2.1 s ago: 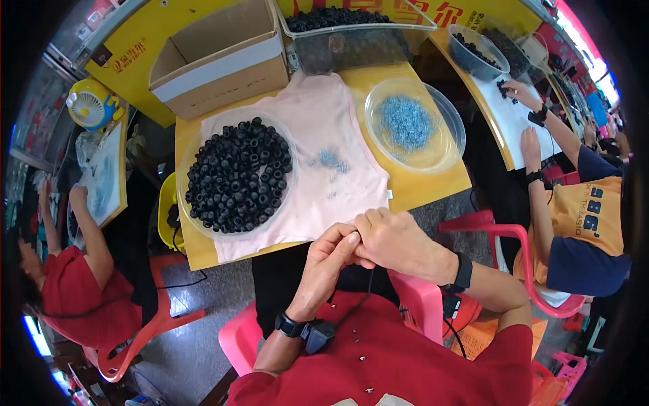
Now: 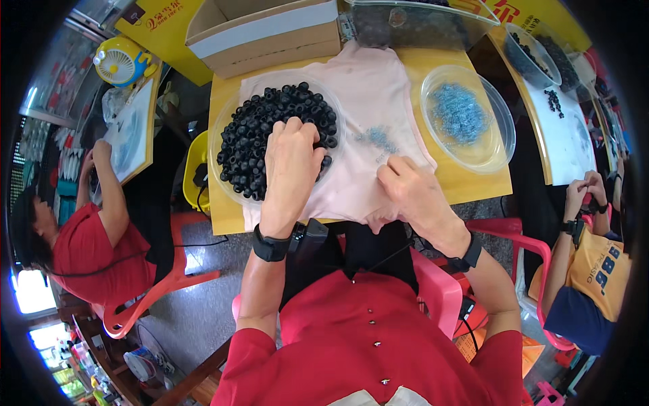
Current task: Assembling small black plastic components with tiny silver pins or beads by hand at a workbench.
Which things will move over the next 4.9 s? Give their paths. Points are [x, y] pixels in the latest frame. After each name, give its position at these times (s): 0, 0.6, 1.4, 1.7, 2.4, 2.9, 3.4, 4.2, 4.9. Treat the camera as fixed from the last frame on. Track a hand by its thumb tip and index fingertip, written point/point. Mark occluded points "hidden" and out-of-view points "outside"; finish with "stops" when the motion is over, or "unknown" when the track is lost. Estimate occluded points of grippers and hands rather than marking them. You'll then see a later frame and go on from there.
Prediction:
black round plastic cord-lock body: hidden [350, 167] [378, 189] [364, 187] [359, 204] [354, 203] [357, 205] [352, 202] [351, 199]
left hand: [320, 150]/[315, 140] [346, 177]/[348, 155] [366, 191]/[378, 182] [355, 189]/[368, 181] [349, 205]/[357, 199] [345, 204]/[354, 197] [346, 205]/[357, 198] [341, 200]/[350, 198] [341, 200]/[351, 194]
right hand: [392, 197]/[388, 183] [401, 177]/[400, 168] [392, 194]/[390, 181] [377, 200]/[369, 180] [313, 138]/[309, 136] [320, 128]/[321, 125] [315, 133]/[309, 132] [397, 180]/[394, 171] [396, 183]/[395, 172]

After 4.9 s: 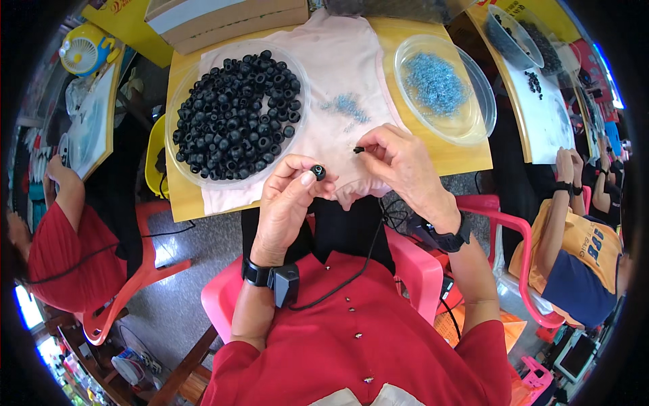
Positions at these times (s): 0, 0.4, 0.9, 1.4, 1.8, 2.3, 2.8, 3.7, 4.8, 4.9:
black round plastic cord-lock body: [317, 173] [342, 163] [342, 162] [350, 166] [350, 169] [349, 169] [346, 166] [351, 163] stops
left hand: [307, 175]/[317, 167] [333, 168]/[339, 156] [332, 166]/[338, 154] [341, 171]/[344, 159] [340, 174]/[346, 164] [337, 174]/[343, 164] [336, 171]/[340, 163] [339, 166]/[347, 165] [337, 166]/[346, 158] [340, 169]/[349, 162]
right hand: [368, 156]/[366, 143] [365, 162]/[365, 152] [372, 154]/[370, 142] [370, 161]/[364, 149] [366, 167]/[359, 156] [363, 164]/[359, 153] [362, 161]/[359, 152] [364, 174]/[369, 159] [361, 176]/[371, 164] [363, 179]/[373, 167]

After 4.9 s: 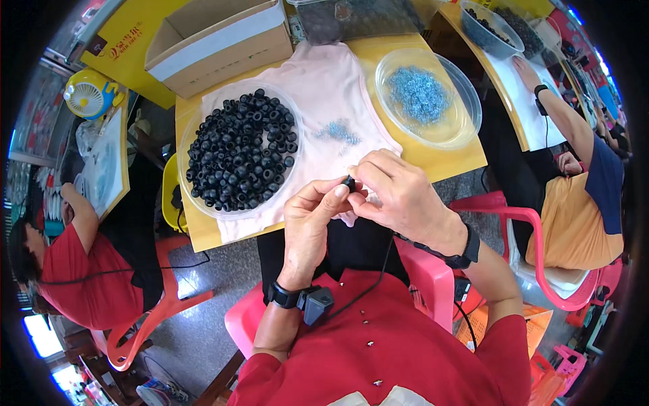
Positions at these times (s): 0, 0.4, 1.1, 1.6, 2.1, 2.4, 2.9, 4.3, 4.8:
black round plastic cord-lock body: [349, 184] [352, 185] hidden hidden hidden [368, 196] [375, 214] hidden hidden
left hand: [339, 189]/[347, 182] [344, 188]/[353, 184] [341, 195]/[342, 186] [346, 204]/[345, 199] [359, 194]/[362, 188] [357, 197]/[365, 189] [367, 217]/[375, 211] [283, 176]/[282, 162] [284, 168]/[284, 152]
right hand: [360, 196]/[367, 183] [359, 196]/[367, 185] [354, 209]/[356, 190] [350, 217]/[353, 191] [360, 204]/[363, 175] [362, 205]/[376, 183] [370, 222]/[382, 204] [361, 72]/[361, 65] [357, 163]/[354, 157]

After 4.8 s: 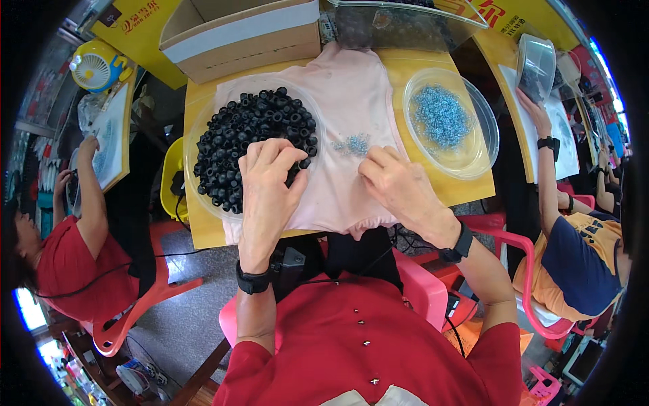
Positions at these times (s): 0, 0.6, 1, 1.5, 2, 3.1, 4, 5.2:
black round plastic cord-lock body: hidden [359, 198] [367, 204] [347, 203] [315, 238] [311, 240] [321, 246] [341, 217]
tiny silver spring: hidden [387, 188] [376, 201] [346, 221] [317, 240] [312, 240] [322, 248] [342, 218]
small black plastic plunger: hidden hidden hidden hidden hidden hidden [355, 187] [360, 207]
left hand: [299, 175]/[301, 159] [354, 203]/[357, 182] [361, 210]/[364, 193] [335, 203]/[343, 189] [305, 242]/[311, 226] [304, 242]/[306, 230] [315, 250]/[318, 237] [339, 220]/[339, 207]
right hand: [372, 179]/[370, 172] [393, 193]/[387, 180] [383, 208]/[379, 197] [359, 214]/[348, 196] [303, 154]/[304, 147] [277, 136]/[274, 135] [369, 191]/[368, 184] [366, 212]/[366, 206]

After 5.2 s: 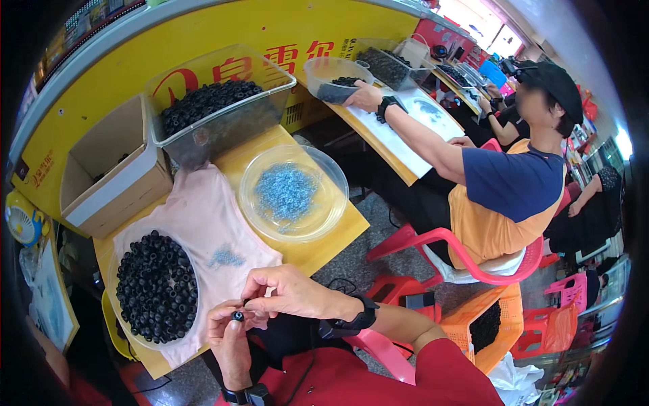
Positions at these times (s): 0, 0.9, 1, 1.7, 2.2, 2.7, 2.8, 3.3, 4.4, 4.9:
black round plastic cord-lock body: [237, 317] [250, 305] [250, 305] [247, 306] [246, 305] [251, 309] [253, 309] [256, 302] [237, 296] hidden
left hand: [237, 320]/[232, 309] [248, 313]/[241, 300] [249, 313]/[242, 300] [246, 314]/[241, 301] [242, 314]/[239, 299] [249, 317]/[246, 303] [249, 318]/[248, 303] [249, 311]/[252, 302] [239, 298]/[236, 289] [244, 301]/[249, 295]
right hand: [250, 306]/[250, 300] [261, 301]/[252, 293] [260, 302]/[252, 293] [257, 301]/[247, 295] [255, 297]/[247, 289] [259, 303]/[255, 296] [261, 303]/[256, 296] [267, 309]/[260, 296] [255, 301]/[233, 287] [261, 303]/[245, 286]

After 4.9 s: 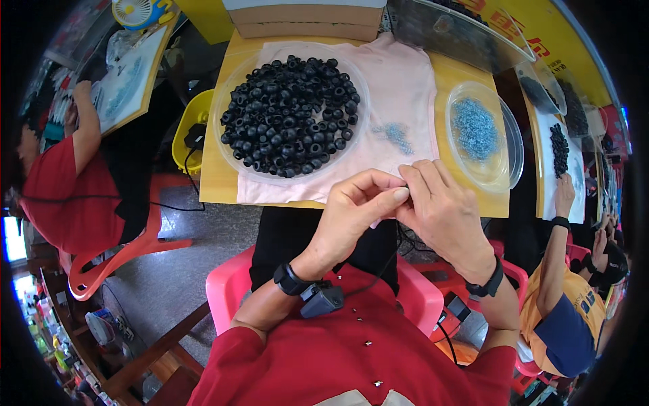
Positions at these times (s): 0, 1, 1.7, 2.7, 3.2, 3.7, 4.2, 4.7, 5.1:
left hand: [397, 191]/[402, 189] [281, 130]/[278, 115] [307, 130]/[310, 114] [377, 195]/[381, 166] [364, 184]/[379, 170] [375, 191]/[387, 178] [364, 178]/[379, 170] [368, 188]/[381, 185] [371, 193]/[383, 188]
right hand: [401, 204]/[409, 178] [498, 23]/[483, 7] [419, 167]/[423, 154] [411, 193]/[413, 181] [405, 200]/[411, 190] [401, 201]/[407, 194] [384, 197]/[388, 177] [347, 108]/[349, 104] [337, 108]/[343, 107]

